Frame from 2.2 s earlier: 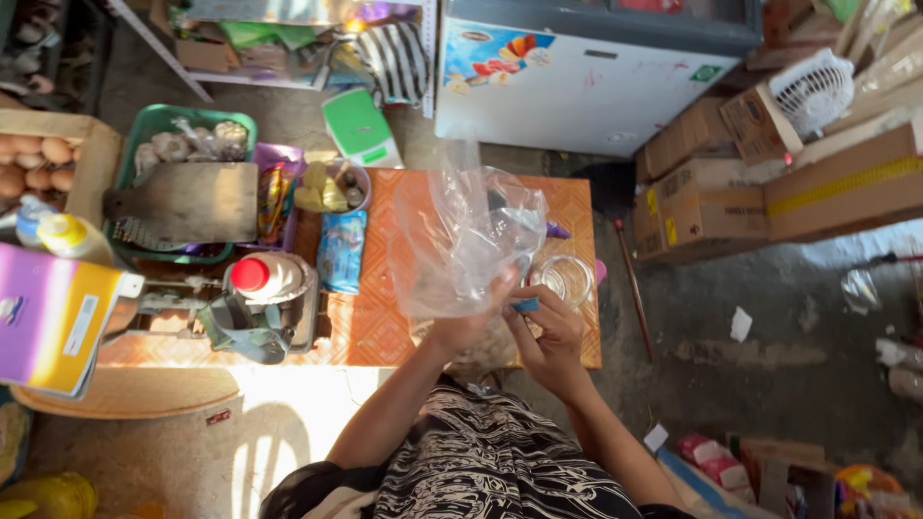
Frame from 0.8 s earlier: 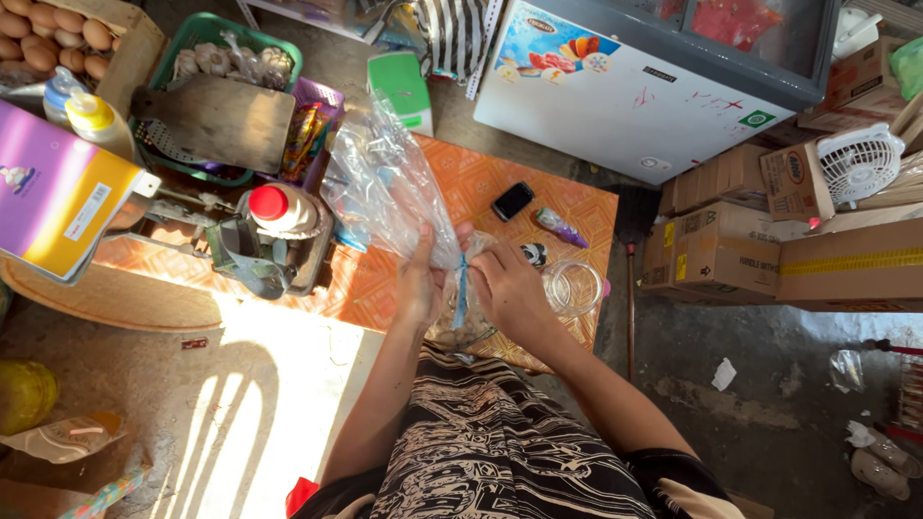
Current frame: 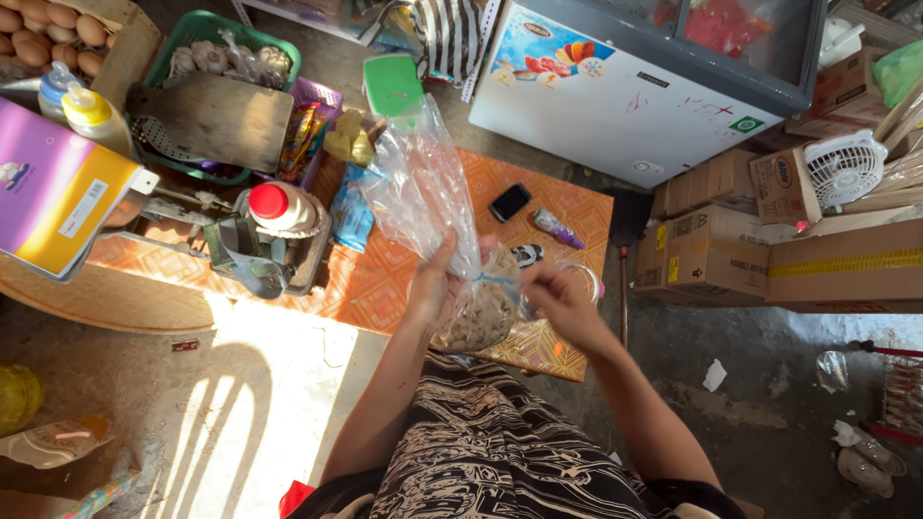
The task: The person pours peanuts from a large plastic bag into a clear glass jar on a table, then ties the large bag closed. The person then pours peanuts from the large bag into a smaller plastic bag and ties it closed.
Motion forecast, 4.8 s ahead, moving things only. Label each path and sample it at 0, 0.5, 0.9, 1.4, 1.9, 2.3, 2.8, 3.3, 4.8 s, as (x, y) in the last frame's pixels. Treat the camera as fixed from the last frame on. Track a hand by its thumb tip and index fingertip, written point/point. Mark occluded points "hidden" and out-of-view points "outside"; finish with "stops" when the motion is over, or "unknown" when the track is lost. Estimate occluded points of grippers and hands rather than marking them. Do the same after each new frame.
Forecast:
large clear plastic bag of peanuts: (459, 274) (461, 269) (460, 269) (460, 271) (472, 270) (453, 265) (451, 264) (458, 269) (446, 256)
blue tie strip: (493, 278) (501, 276) (487, 285) (492, 270) (502, 271) (484, 254) (481, 233) (484, 264) (475, 229)
left hand: (448, 230)/(479, 235) (449, 234)/(474, 231) (469, 239)/(467, 248) (455, 237)/(456, 245) (478, 240)/(475, 246) (454, 229)/(455, 244) (458, 229)/(461, 242) (467, 247)/(467, 239) (448, 225)/(442, 211)
right hand: (522, 289)/(518, 292) (496, 280)/(495, 284) (488, 298)/(493, 301) (504, 263)/(507, 266) (500, 241)/(506, 245) (485, 289)/(482, 278) (478, 273)/(484, 264) (480, 280)/(488, 263) (478, 256)/(478, 246)

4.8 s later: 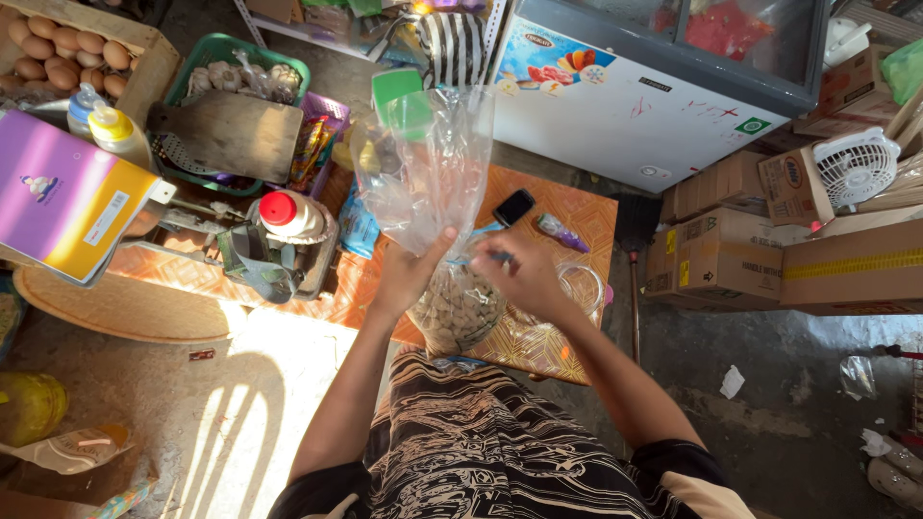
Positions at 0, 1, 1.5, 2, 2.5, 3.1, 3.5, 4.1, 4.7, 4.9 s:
large clear plastic bag of peanuts: (450, 262) (456, 264) (462, 270) (476, 277) (480, 279) (487, 295) (609, 437) outside (855, 485) (845, 487)
blue tie strip: (479, 238) hidden hidden hidden hidden hidden (501, 267) stops
left hand: (452, 232)/(446, 220) (445, 262)/(426, 259) (423, 302)/(419, 303) (458, 305)/(431, 285) (473, 352)/(473, 279) (506, 314)/(513, 304) outside (720, 347)/(703, 392) (634, 314)/(640, 317) (620, 304)/(634, 310)
right hand: (481, 262)/(481, 253) (505, 239)/(515, 221) (504, 245)/(497, 234) (510, 227)/(499, 219) (520, 222)/(502, 224) (558, 333)/(535, 328) (552, 430)/(522, 420) outside/(837, 505) outside outside

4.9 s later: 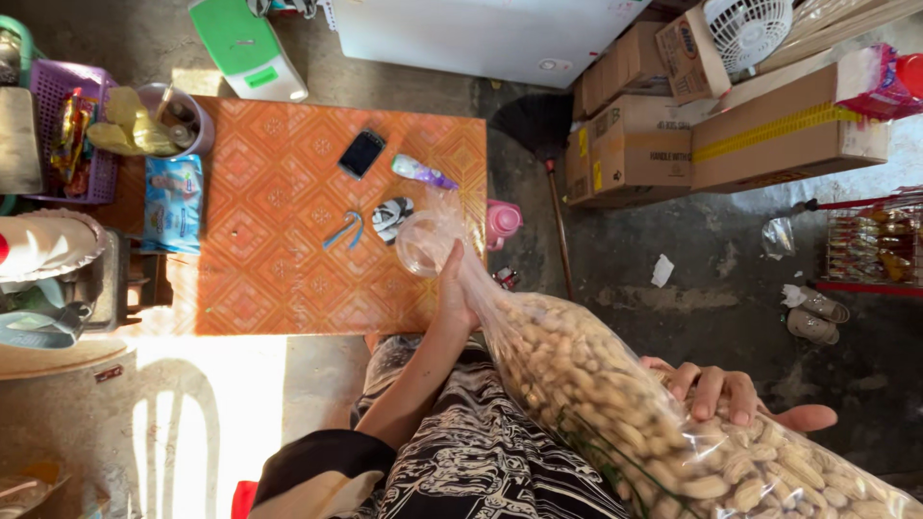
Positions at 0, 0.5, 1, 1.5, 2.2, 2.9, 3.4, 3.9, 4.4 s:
large clear plastic bag of peanuts: (649, 425) (635, 427) (622, 397) (629, 363) (622, 344) (601, 352) (581, 354) (572, 351) (564, 343)
left hand: (457, 252)/(479, 252) (445, 239)/(475, 236) (444, 236)/(468, 236) (435, 226)/(469, 230) (431, 241)/(485, 251) (430, 252)/(479, 253) (432, 250)/(480, 253) (428, 246)/(468, 250) (419, 241)/(461, 242)
right hand: (804, 422)/(715, 420) (814, 424)/(699, 420) (785, 373)/(666, 370) (763, 313)/(644, 324) (755, 274)/(640, 292) (755, 274)/(616, 304) (721, 263)/(587, 298) (721, 259)/(586, 300) (710, 247)/(575, 294)

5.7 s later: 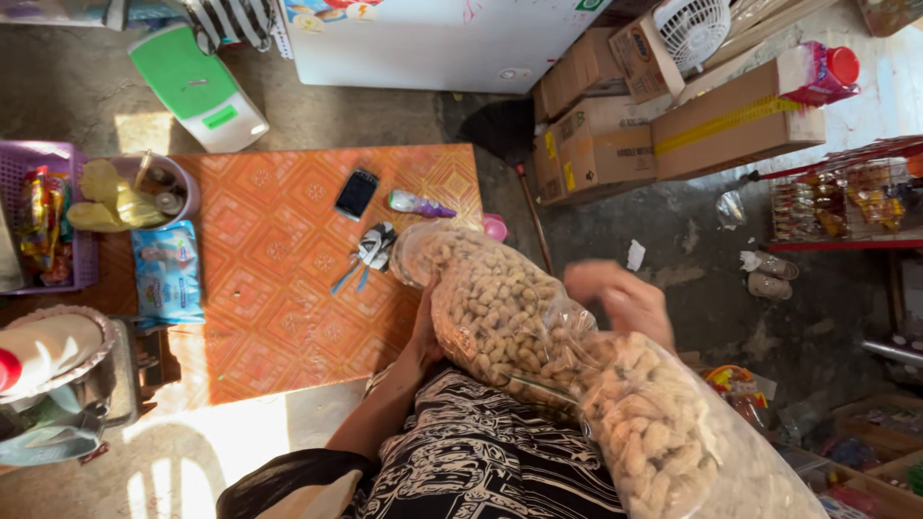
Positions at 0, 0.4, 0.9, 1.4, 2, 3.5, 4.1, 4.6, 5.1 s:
large clear plastic bag of peanuts: (598, 375) (597, 377) (594, 367) (597, 375) (588, 378) (596, 410) (598, 424) stops
left hand: (434, 273)/(479, 271) (428, 296)/(477, 288) (442, 308)/(493, 304) (429, 317)/(473, 306) (432, 315)/(473, 310) (443, 355)/(483, 345) (448, 357)/(487, 345) (454, 360)/(491, 351) (428, 345)/(466, 332)
right hand: (599, 311)/(584, 275) (516, 332)/(506, 270) (468, 298)/(456, 265) (484, 328)/(467, 306) (471, 339)/(462, 301) (482, 373)/(478, 328) (485, 384)/(480, 338) (491, 389)/(482, 347) (497, 389)/(489, 355)

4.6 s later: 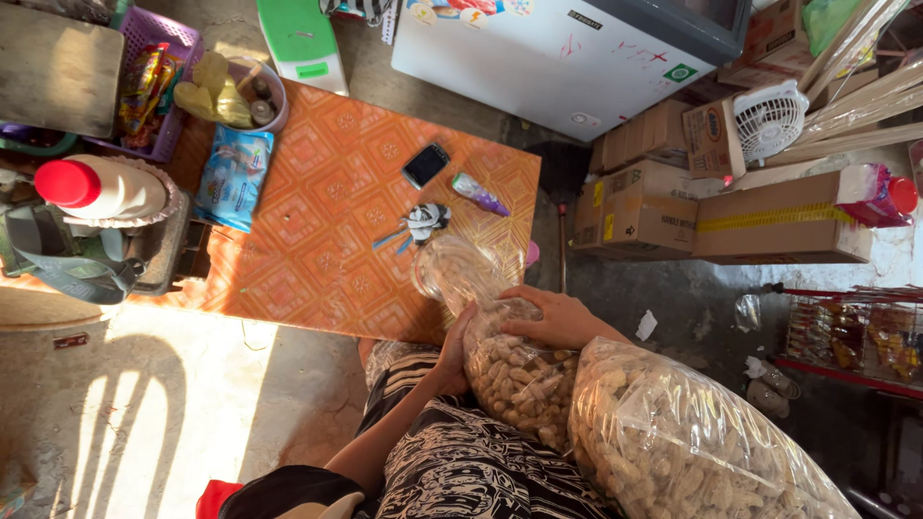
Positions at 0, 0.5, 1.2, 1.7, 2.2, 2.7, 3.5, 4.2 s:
left hand: (472, 302)/(506, 311) (449, 285)/(485, 291) (463, 285)/(483, 286) (455, 291)/(484, 296) (448, 283)/(486, 288) (450, 290)/(488, 291) (449, 294)/(492, 297) (434, 288)/(474, 283)
right hand: (504, 330)/(502, 299) (507, 337)/(505, 310) (516, 348)/(509, 322) stops

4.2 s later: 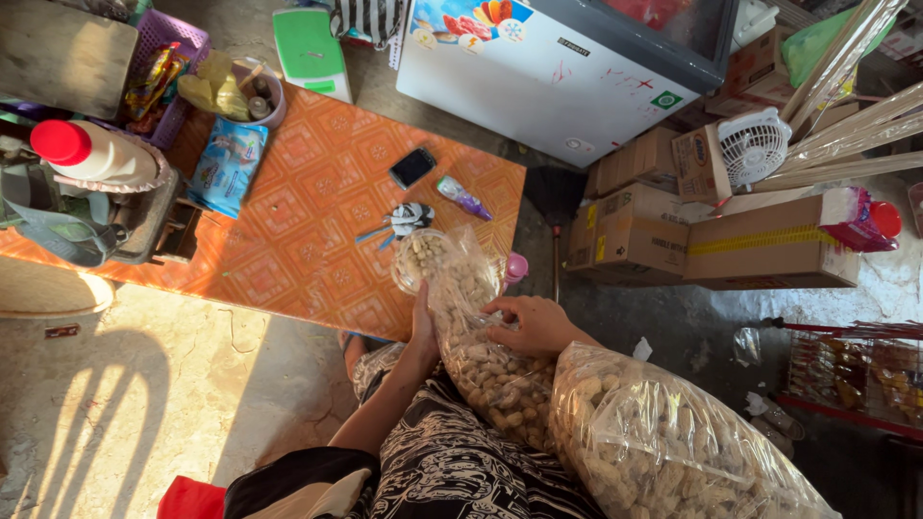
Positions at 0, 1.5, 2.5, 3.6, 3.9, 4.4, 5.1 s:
large clear plastic bag of peanuts: (574, 396) (574, 395) (571, 397) (565, 394) (564, 394) (557, 395) (552, 398)

